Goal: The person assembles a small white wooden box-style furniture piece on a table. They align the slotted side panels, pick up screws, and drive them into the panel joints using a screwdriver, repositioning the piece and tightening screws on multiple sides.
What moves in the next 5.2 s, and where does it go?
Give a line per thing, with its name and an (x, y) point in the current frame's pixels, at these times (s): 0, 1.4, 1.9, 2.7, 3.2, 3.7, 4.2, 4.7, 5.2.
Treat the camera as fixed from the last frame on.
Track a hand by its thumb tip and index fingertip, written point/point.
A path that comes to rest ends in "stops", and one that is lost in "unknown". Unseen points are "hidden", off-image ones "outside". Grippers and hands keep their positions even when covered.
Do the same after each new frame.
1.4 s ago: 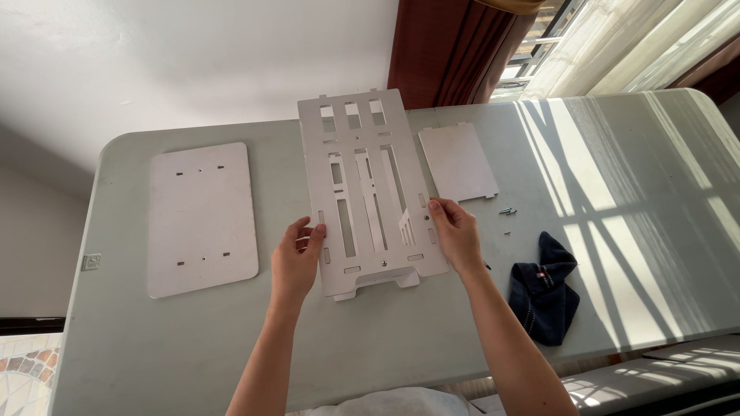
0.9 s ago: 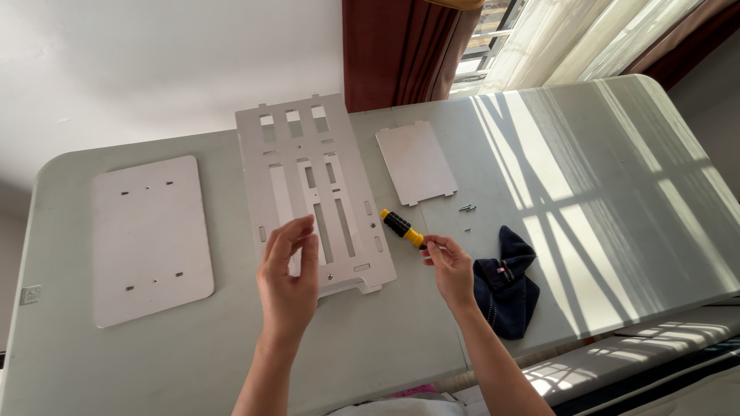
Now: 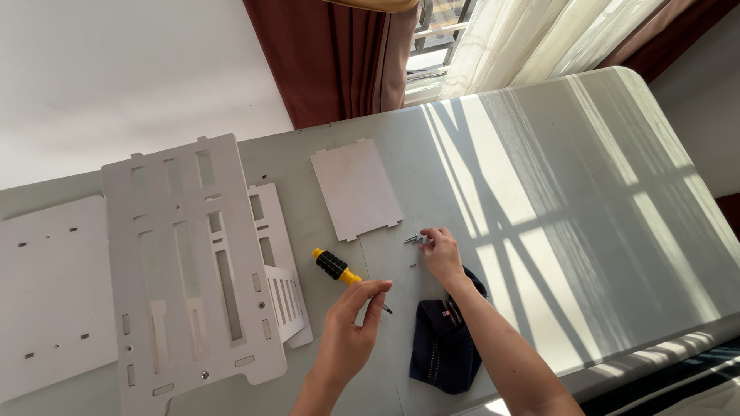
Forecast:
yellow and black screwdriver: (346, 275) (346, 275) (345, 270) (328, 253) (225, 297) (200, 303) (134, 295) (70, 290) (68, 293)
small silver screw: (423, 239) hidden (350, 333) (222, 356) (118, 335) (140, 323) stops
left hand: (382, 297)/(388, 285) (354, 308)/(351, 298) (345, 339)/(344, 331) (218, 366)/(221, 357) (114, 343)/(125, 337) (139, 326)/(143, 324) (140, 328)/(143, 327) stops
right hand: (422, 243)/(421, 232) (371, 263)/(369, 264) (346, 286)/(350, 262) (319, 248)/(312, 239) (208, 309)/(224, 270) (180, 317)/(201, 278) (109, 314)/(136, 250) (46, 312)/(77, 248) (47, 313)/(71, 254)

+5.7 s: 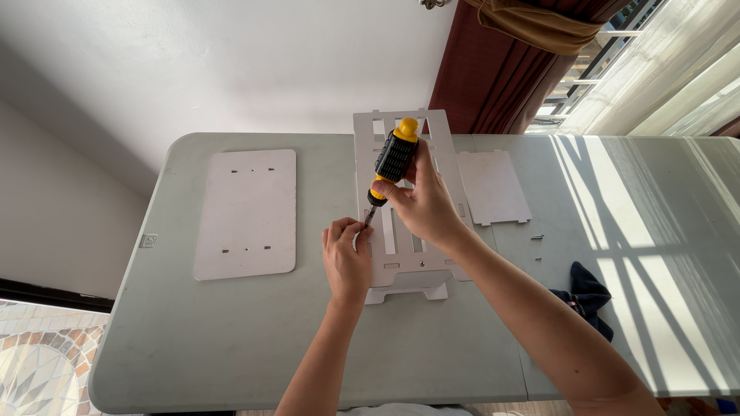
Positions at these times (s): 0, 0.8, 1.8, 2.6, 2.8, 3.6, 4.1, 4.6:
yellow and black screwdriver: (388, 172) (393, 171) (390, 180) (381, 183) stops
right hand: (374, 182)/(395, 149) (392, 166)/(398, 125) (395, 179)/(379, 134) (375, 185)/(373, 130) (395, 180)/(383, 133) (388, 175)/(379, 134) (379, 187)/(365, 146) (384, 181)/(372, 134)

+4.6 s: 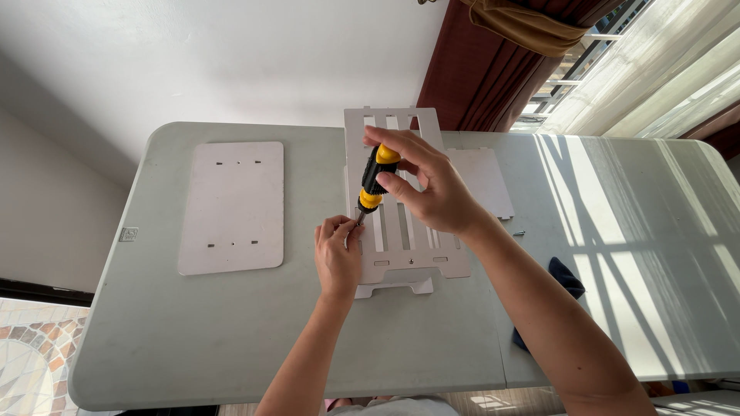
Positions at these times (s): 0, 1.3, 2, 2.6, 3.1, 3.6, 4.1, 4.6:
yellow and black screwdriver: (375, 185) (365, 190) (367, 192) (362, 194) (361, 192) (368, 194) (365, 196) (370, 191)
left hand: (358, 227)/(357, 224) (383, 256)/(352, 231) stops
right hand: (379, 179)/(369, 131) (359, 186)/(340, 139) (364, 191)/(347, 148) (360, 192)/(343, 151) (364, 193)/(345, 147) (365, 192)/(353, 148) (370, 191)/(352, 151) (370, 185)/(356, 143)

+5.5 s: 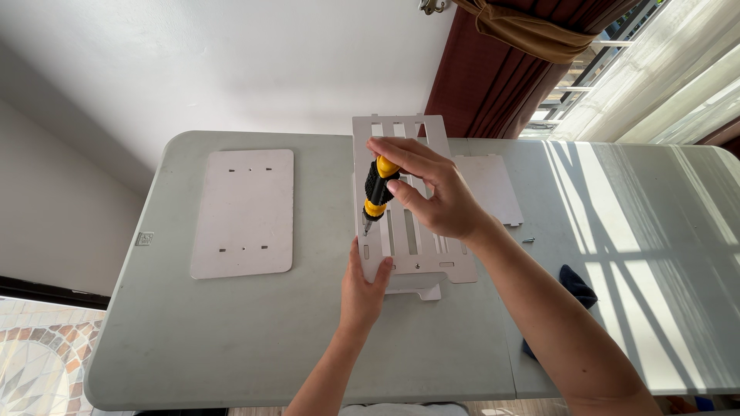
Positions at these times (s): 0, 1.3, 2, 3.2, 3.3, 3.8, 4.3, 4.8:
right hand: (387, 185)/(372, 146) (385, 187)/(379, 144) (375, 192)/(365, 156) (380, 186)/(365, 146) (372, 199)/(362, 153) (388, 186)/(373, 152) (371, 197)/(360, 159) (383, 188)/(367, 146)

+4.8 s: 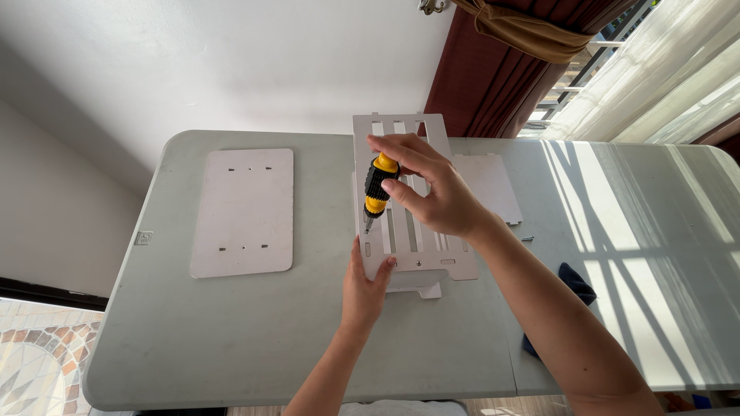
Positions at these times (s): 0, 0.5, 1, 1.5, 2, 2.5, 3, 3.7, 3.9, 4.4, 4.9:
left hand: (392, 256)/(360, 233) (376, 251)/(359, 233) stops

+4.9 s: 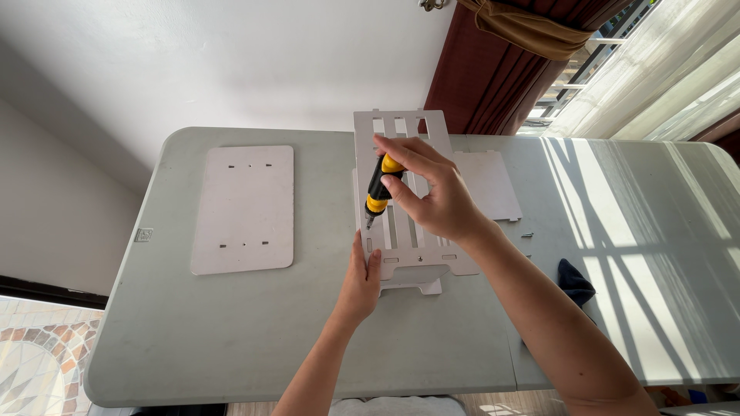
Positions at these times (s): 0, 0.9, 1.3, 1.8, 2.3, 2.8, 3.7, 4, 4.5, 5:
right hand: (386, 182)/(377, 140) (385, 187)/(375, 145) (386, 189)/(374, 149) (371, 191)/(361, 158) (380, 184)/(369, 148) (393, 185)/(375, 147) (381, 184)/(373, 145) (377, 193)/(374, 144) (392, 183)/(379, 146) (378, 188)/(369, 153)

